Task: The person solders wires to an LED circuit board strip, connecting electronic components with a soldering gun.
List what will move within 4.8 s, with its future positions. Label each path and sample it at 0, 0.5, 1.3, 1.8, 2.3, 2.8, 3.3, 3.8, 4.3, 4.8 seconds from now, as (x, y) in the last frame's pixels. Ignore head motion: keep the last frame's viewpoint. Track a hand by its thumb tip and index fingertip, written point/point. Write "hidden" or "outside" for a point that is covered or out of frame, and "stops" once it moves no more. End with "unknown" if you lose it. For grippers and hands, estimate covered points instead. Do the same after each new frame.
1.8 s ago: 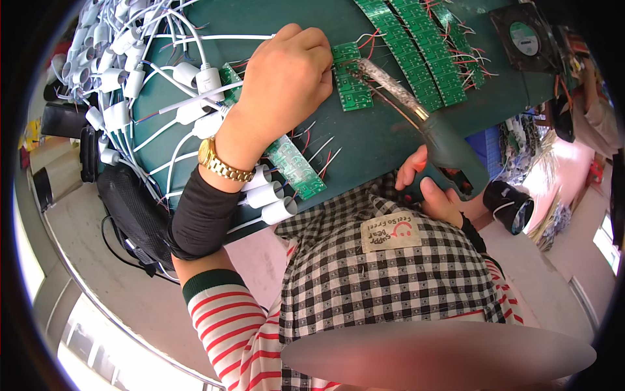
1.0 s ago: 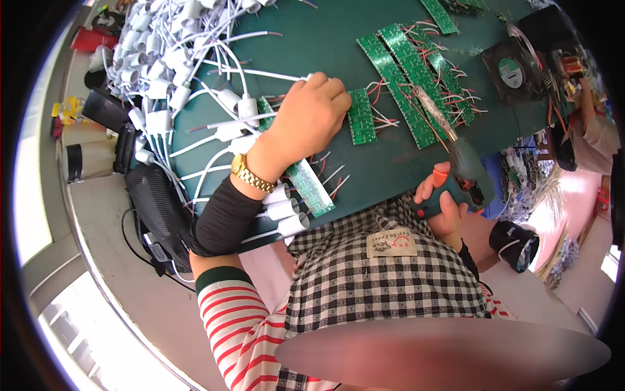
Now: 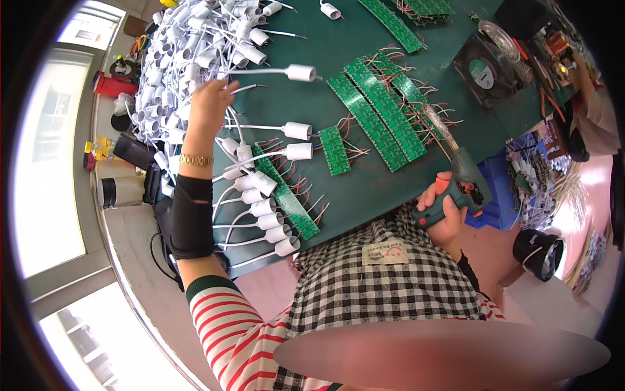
green and orange soldering gun: (465, 176) (461, 177) (446, 176) (432, 185) (418, 194) (413, 197) (420, 199) (411, 147) (399, 135) (398, 136)
white socket with cable: (301, 72) (311, 85) (313, 156) (320, 160) hidden hidden hidden hidden (330, 161) hidden
left hand: (226, 86)/(222, 76) (305, 98)/(318, 91) (319, 163)/(321, 154) (324, 157)/(324, 152) (326, 157)/(325, 153) (327, 156)/(327, 152) (328, 155)/(326, 152) (329, 154)/(327, 153) (335, 158)/(332, 156) (335, 167)/(335, 162)
right hand: (448, 197)/(442, 173) (443, 201)/(436, 175) (428, 202)/(420, 175) (410, 214)/(405, 187) (401, 223)/(394, 195) (399, 228)/(392, 208) (403, 225)/(398, 203) (406, 173)/(384, 153) (396, 150)/(374, 136) (396, 152)/(370, 138)

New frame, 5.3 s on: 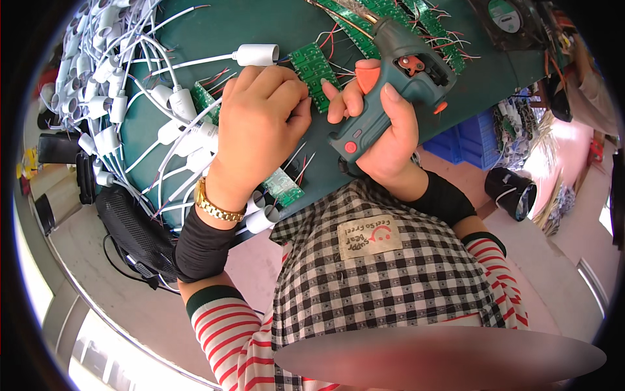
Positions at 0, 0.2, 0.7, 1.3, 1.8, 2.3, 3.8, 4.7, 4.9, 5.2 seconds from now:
green and orange soldering gun: (403, 64) (403, 63) (403, 66) (443, 113) (424, 148) (431, 149) (426, 143) (412, 143) (433, 144) (451, 138)
left hand: (301, 102)/(302, 96) (301, 100)/(301, 96) (296, 95)/(296, 97) (298, 91)/(297, 91) (295, 92)/(294, 88) (297, 92)/(293, 91) (286, 88)/(282, 79) (283, 89)/(281, 80) unknown
right hand: (397, 88)/(359, 63) (396, 87)/(358, 63) (394, 93)/(357, 66) (429, 154)/(398, 118) (404, 188)/(393, 160) (406, 189)/(399, 167) (403, 184)/(390, 148) (393, 181)/(385, 156) (406, 183)/(397, 146) (426, 175)/(413, 133)

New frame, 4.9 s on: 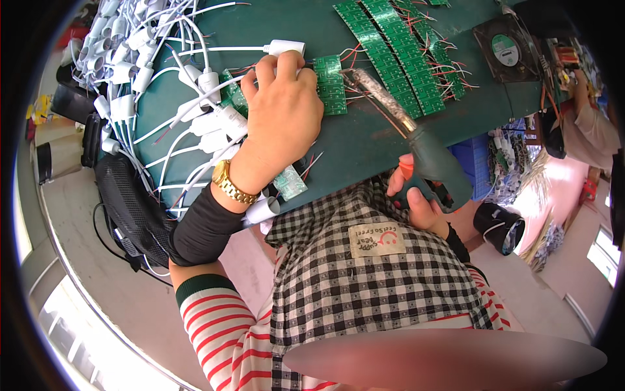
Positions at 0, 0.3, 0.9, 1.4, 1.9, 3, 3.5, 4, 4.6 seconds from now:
green and orange soldering gun: (434, 159) (450, 155) (456, 149) (466, 141) (467, 148) (435, 94) (423, 85) (423, 106) (450, 112)
white socket with cable: hidden hidden hidden hidden hidden outside outside (426, 22) (347, 98)
right hand: (407, 193)/(401, 159) (425, 186)/(417, 149) (433, 181)/(423, 144) (445, 176)/(430, 138) (447, 179)/(429, 144) (417, 105)/(401, 82) (402, 97)/(389, 79) (396, 119)/(395, 93) (425, 129)/(418, 95)

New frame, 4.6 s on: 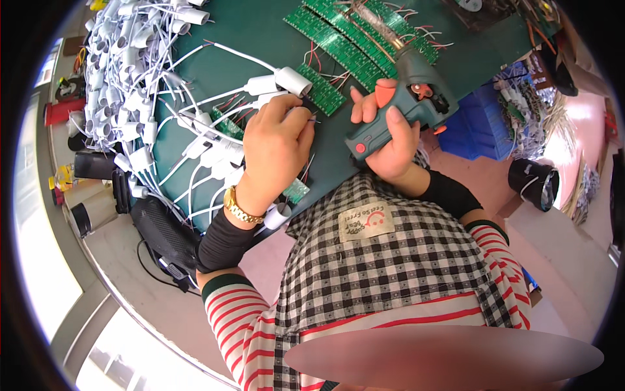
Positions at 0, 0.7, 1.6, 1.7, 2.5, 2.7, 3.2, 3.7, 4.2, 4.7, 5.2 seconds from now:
green and orange soldering gun: (417, 86) (433, 110) (417, 161) (418, 161) (418, 158) (421, 159) (434, 151) stops
right hand: (395, 111)/(380, 80) (412, 151)/(402, 114) (401, 185)/(396, 169) (401, 186)/(396, 169) (408, 191)/(394, 160) (408, 192)/(394, 163) (420, 185)/(404, 148) (418, 179)/(402, 144) (418, 179)/(404, 146) (417, 177)/(403, 145) (424, 176)/(406, 143)

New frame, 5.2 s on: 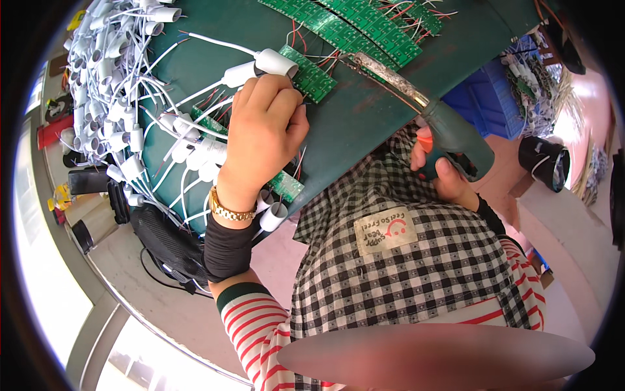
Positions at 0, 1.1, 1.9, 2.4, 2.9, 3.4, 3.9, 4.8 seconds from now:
green and orange soldering gun: (453, 133) (433, 149) (452, 149) (435, 146) (463, 136) (485, 61) (482, 43) (478, 46)
short green circuit board: (310, 75) (310, 75) (310, 75) (310, 75) (310, 75) (310, 75) (310, 75) (81, 227)
left hand: (296, 108)/(299, 100) (297, 106)/(294, 105) (300, 103)/(298, 103) (301, 101)/(299, 103) (302, 98)/(300, 100) (306, 96)/(302, 99) (306, 97)/(304, 99) (119, 204)/(35, 210)
right hand: (441, 165)/(418, 128) (420, 185)/(403, 153) (428, 179)/(416, 151) (425, 182)/(408, 146) (444, 173)/(428, 128) (492, 93)/(442, 63) (478, 59)/(443, 36) (467, 67)/(440, 40)

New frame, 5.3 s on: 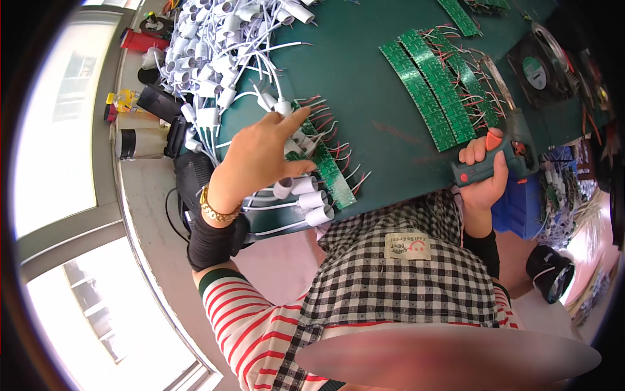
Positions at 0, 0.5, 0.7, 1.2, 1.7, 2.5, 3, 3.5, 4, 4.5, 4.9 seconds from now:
green and orange soldering gun: (515, 142) (516, 152) (512, 155) (513, 154) (507, 160) (509, 147) (479, 155) (481, 169) (493, 164) (486, 156) (485, 160)
short green circuit board: (296, 156) (299, 219) stops
white socket with cable: hidden (236, 56) (164, 76) (331, 36) (361, 53) (352, 77) (352, 82) (356, 89) (367, 88) (374, 87) (374, 92)
left hand: (302, 164)/(305, 111) (251, 54)/(232, 56) (175, 75)/(163, 74) (343, 42)/(362, 18) (369, 54)/(371, 46) (358, 76)/(355, 73) (370, 80)/(365, 74) (374, 86)/(370, 78) (382, 89)/(380, 89) stops
right hand: (502, 155)/(490, 130) (500, 163)/(492, 136) (492, 165)/(487, 135) (492, 163)/(490, 137) (480, 176)/(479, 146) (487, 175)/(475, 143) (447, 192)/(446, 156) (449, 203)/(449, 163) (463, 197)/(463, 162) (459, 187)/(458, 155) (455, 195)/(457, 171)

